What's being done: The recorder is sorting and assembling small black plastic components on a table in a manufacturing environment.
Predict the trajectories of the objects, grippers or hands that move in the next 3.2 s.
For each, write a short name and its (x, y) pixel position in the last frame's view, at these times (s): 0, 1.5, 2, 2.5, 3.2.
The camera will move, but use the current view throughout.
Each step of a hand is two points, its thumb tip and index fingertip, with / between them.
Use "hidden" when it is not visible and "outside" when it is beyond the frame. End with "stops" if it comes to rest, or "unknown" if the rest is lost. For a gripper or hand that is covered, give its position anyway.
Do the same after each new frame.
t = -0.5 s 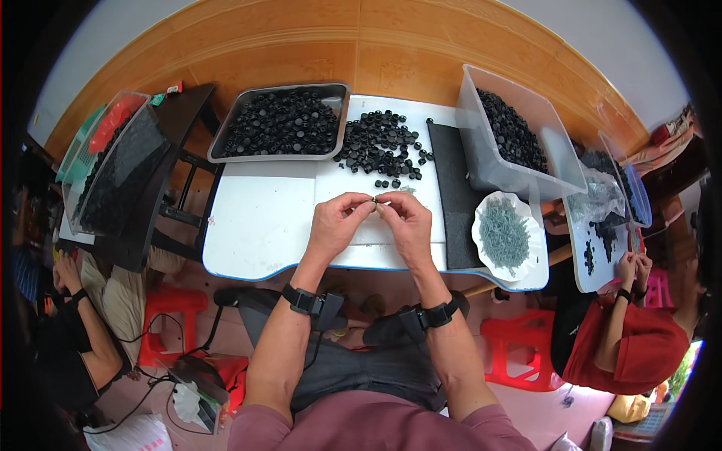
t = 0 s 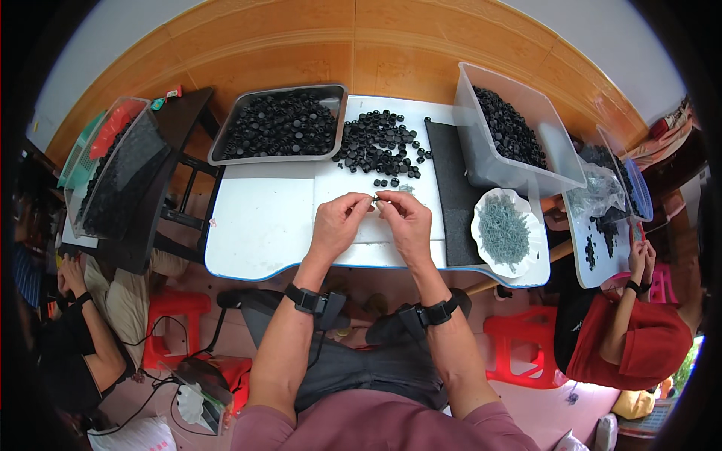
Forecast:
small black plastic cap: hidden (382, 181) (365, 201) (373, 201) (375, 201)
tiny grey-green plastic pin: hidden (413, 189) (403, 189) (382, 201) hidden
left hand: (368, 200)/(370, 198) (378, 188)/(375, 179) (361, 209)/(359, 198) (370, 208)/(368, 197) (372, 209)/(371, 195)
right hand: (380, 204)/(378, 195) (413, 192)/(418, 187) (405, 193)/(409, 187) (382, 205)/(382, 196) (384, 205)/(384, 197)

